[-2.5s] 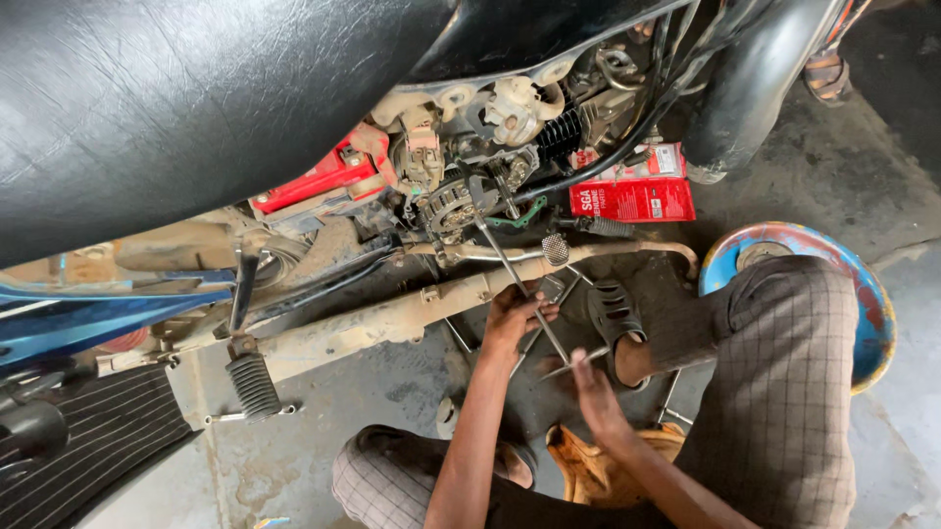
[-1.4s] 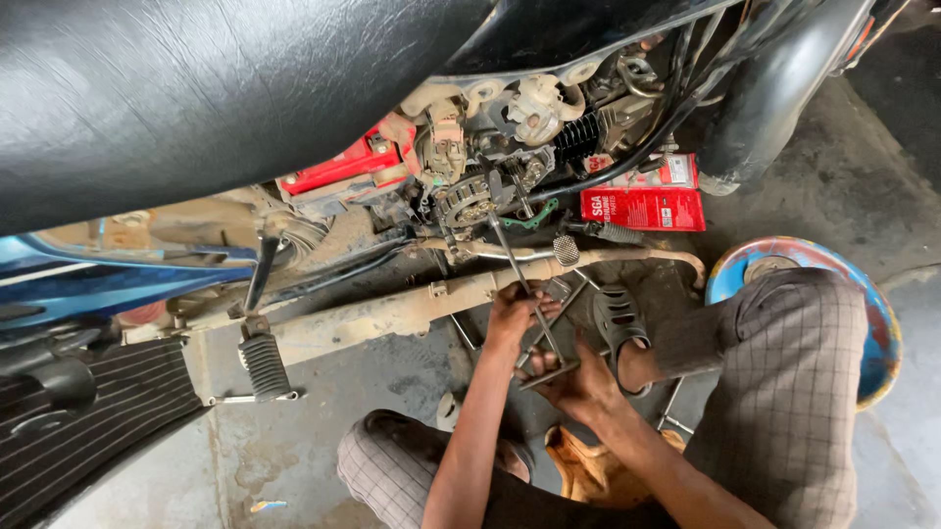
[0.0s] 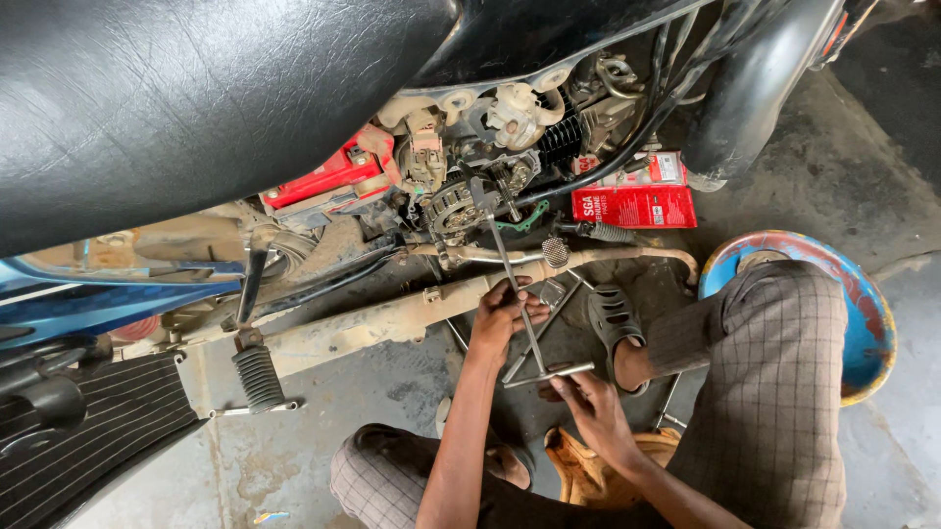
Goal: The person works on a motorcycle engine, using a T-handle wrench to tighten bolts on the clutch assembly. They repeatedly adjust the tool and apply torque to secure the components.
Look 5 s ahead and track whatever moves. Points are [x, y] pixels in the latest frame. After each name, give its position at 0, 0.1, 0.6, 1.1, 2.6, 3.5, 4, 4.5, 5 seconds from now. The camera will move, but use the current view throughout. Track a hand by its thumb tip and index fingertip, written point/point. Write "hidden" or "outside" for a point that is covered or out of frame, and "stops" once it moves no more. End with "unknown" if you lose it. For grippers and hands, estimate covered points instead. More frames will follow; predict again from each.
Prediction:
right hand: [558, 384]/[553, 382] [560, 382]/[558, 384] [571, 380]/[569, 384] [577, 372]/[570, 383] [586, 361]/[550, 386] [581, 362]/[559, 395] [568, 359]/[570, 368] [575, 349]/[572, 346] [562, 356]/[574, 332]

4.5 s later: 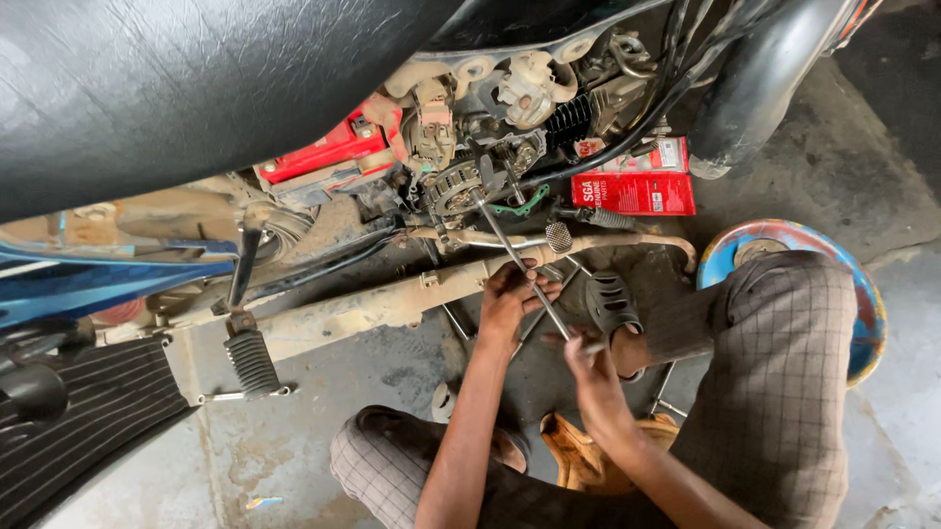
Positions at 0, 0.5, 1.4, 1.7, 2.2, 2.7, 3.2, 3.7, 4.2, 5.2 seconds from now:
long steel T-handle wrench: [528, 275] [528, 278] [529, 280] [530, 280] [532, 278] [527, 277] [527, 277] [529, 274] [504, 293] [499, 281]
left hand: [532, 275]/[535, 268] [532, 277]/[535, 266] [530, 273]/[535, 268] [529, 272]/[536, 266] [528, 275]/[536, 268] [526, 274]/[531, 266] [527, 272]/[531, 264] [528, 267]/[532, 263] [503, 279]/[511, 281] [502, 272]/[511, 271]
right hand: [577, 335]/[571, 333] [563, 342]/[575, 318] [578, 347]/[562, 350] [578, 346]/[565, 345] [582, 337]/[566, 360] [582, 333]/[562, 364] [575, 336]/[554, 362] [575, 313]/[547, 327] [535, 361]/[528, 355] [524, 348]/[525, 351]

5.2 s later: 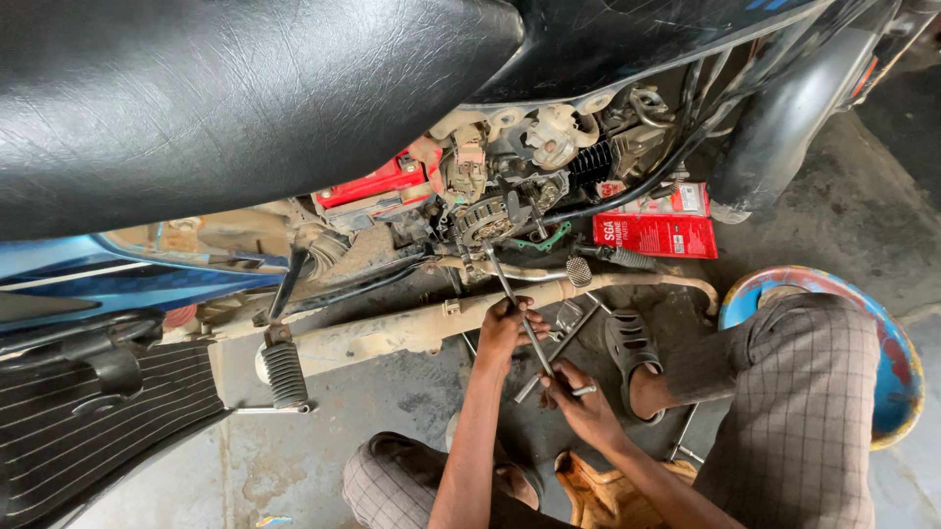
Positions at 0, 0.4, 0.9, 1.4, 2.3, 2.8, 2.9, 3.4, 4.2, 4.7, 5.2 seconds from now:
long steel T-handle wrench: [520, 313] [516, 316] [515, 321] [524, 319] [527, 320] [523, 326] [525, 319] [521, 313] [536, 322] [543, 314] [540, 312]
left hand: [524, 305]/[533, 305] [517, 306]/[526, 305] [523, 320]/[532, 319] [535, 319]/[538, 324] [531, 315]/[533, 322] [526, 309]/[529, 317] [528, 306]/[531, 314] [526, 305]/[530, 313] [537, 316]/[542, 321] [542, 299]/[548, 307] [539, 298]/[549, 304]
right hand: [543, 381]/[543, 384] [536, 380]/[535, 381] [537, 356]/[525, 370] [563, 378]/[543, 393] [561, 383]/[546, 405] [558, 390]/[570, 393] [556, 386]/[569, 404] [560, 376]/[542, 392] [581, 398]/[572, 391] [589, 383]/[580, 371] [585, 386]/[577, 368]

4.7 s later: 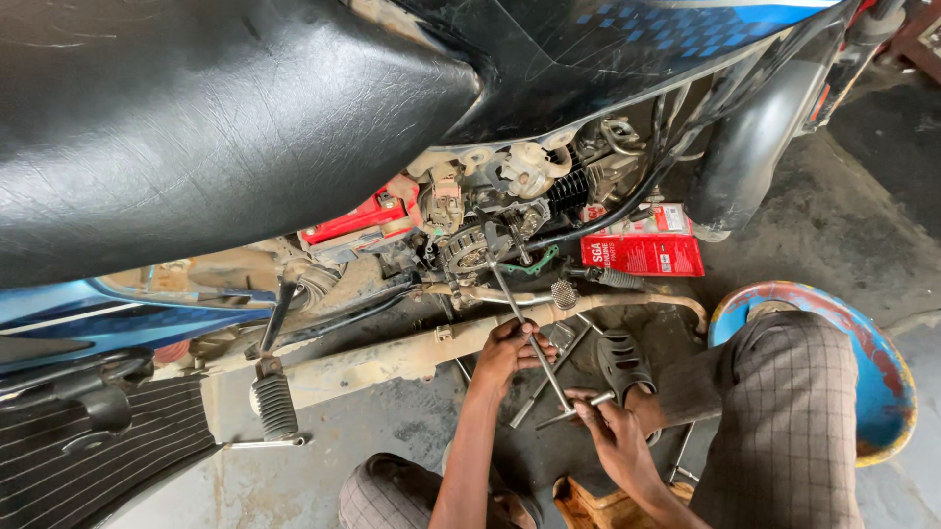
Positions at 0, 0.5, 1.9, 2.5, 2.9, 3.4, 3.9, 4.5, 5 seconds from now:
left hand: [530, 323]/[536, 331] [526, 322]/[537, 327] [529, 317]/[535, 323] [526, 317]/[533, 320] [526, 314]/[533, 316] [524, 314]/[533, 315] [519, 311]/[528, 314] [525, 310]/[538, 312] [525, 309]/[538, 310]
right hand: [579, 406]/[570, 394] [574, 409]/[566, 391] [575, 408]/[577, 414] [579, 409]/[584, 418] [580, 399]/[586, 410] [555, 401]/[548, 405] [552, 374]/[533, 368] [552, 381]/[543, 376] [551, 387]/[554, 365]

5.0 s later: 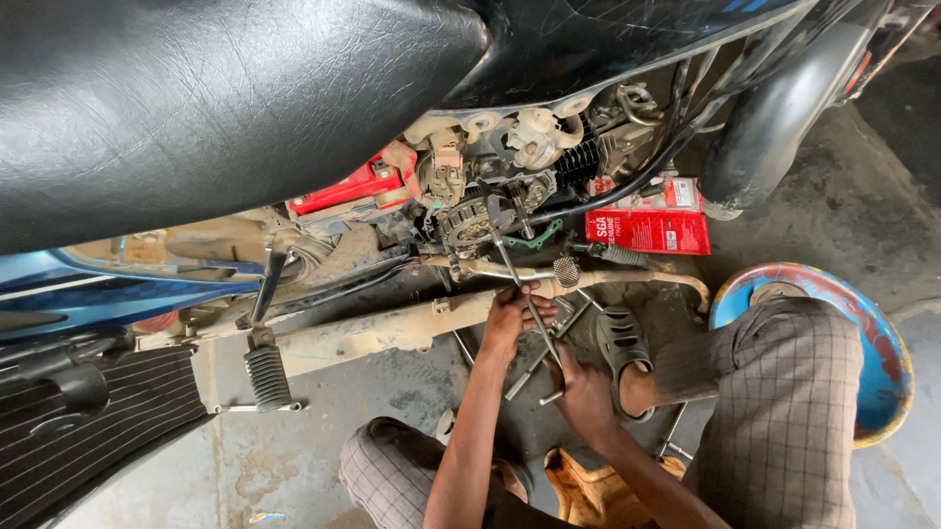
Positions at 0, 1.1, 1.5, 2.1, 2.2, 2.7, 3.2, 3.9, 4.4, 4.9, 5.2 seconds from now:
long steel T-handle wrench: [529, 303] [531, 308] [534, 309] [530, 305] [531, 312] [526, 317] [523, 311] [510, 324] stops
left hand: [525, 283]/[539, 284] [539, 300]/[542, 304] [537, 297]/[543, 303] [530, 299]/[538, 305] [531, 302]/[538, 307] [521, 306]/[530, 308] [522, 306]/[530, 308] [511, 309]/[514, 315] [506, 321]/[515, 312] [513, 318]/[516, 318] [510, 313]/[513, 316]
right hand: [548, 363]/[552, 341] [579, 369]/[581, 363] [583, 346]/[563, 354] [555, 380]/[557, 377] [560, 403]/[576, 388] [538, 367]/[534, 360] [543, 378]/[559, 367] [531, 386]/[542, 381] [520, 380]/[522, 374] [537, 400]/[549, 366] [562, 390]/[536, 414]

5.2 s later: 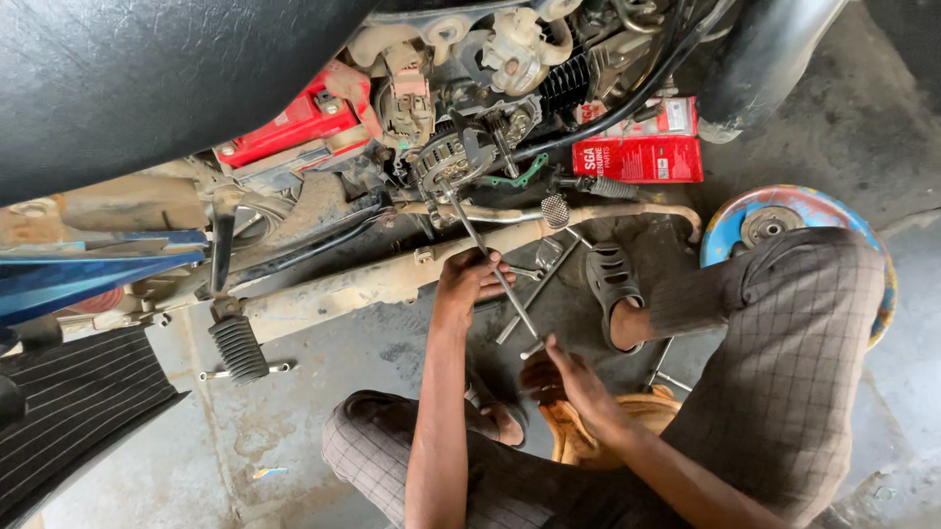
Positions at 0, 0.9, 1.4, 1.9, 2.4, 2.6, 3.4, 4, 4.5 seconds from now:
long steel T-handle wrench: [497, 272] [494, 267] [490, 270] [496, 265] [491, 267] [520, 265] [509, 248] [518, 254] [509, 251]
left hand: [496, 257]/[499, 259] [492, 254]/[496, 257] [486, 253]/[492, 252] [491, 246]/[495, 250] [488, 247]/[496, 250] [518, 255]/[525, 253] [504, 228]/[519, 231] [516, 243]/[527, 251] [512, 245]/[522, 249]
right hand: [553, 331]/[528, 356] [545, 339]/[532, 363] [534, 345]/[527, 350] [524, 333]/[534, 318] [534, 305]/[507, 312] [554, 328]/[535, 330] [530, 313]/[538, 303] [525, 363]/[544, 324] [539, 323]/[553, 320]

